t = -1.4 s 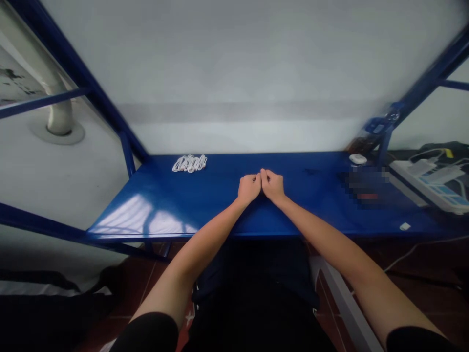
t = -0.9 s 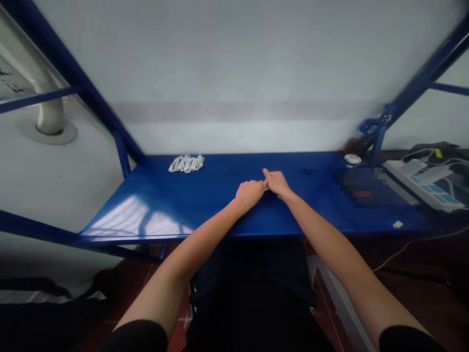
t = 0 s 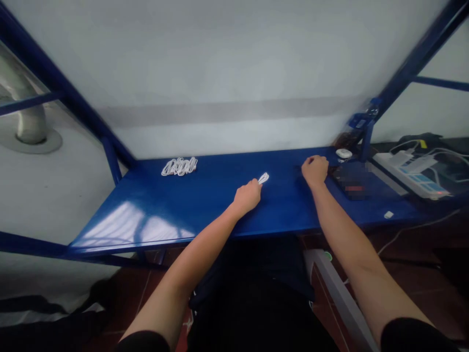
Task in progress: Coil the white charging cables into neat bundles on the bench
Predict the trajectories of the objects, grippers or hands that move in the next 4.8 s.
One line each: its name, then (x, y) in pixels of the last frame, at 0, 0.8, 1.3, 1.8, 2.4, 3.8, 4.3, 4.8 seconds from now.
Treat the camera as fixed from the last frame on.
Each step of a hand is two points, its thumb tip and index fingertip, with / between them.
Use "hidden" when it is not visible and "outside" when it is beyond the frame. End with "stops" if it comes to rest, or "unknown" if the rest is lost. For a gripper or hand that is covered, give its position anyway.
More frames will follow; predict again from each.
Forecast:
coiled white charging cable: (262, 181) (256, 174) (255, 172) (260, 175) (257, 176) (254, 176) (253, 173) (252, 171)
thin black twist tie: hidden (312, 167) (299, 164) (263, 180) (261, 179) (255, 180) stops
left hand: (260, 185)/(256, 187) (257, 179)/(254, 185) (257, 176)/(254, 184) (260, 181)/(259, 183) (259, 178)/(259, 183) (253, 182)/(249, 182) (254, 175)/(254, 182) (251, 171)/(251, 182)
right hand: (306, 160)/(305, 161) (312, 166)/(311, 166) (300, 159)/(299, 160) (257, 174)/(258, 176) (258, 177)/(258, 179) (252, 180)/(252, 185) (254, 177)/(253, 182) (254, 179)/(251, 186)

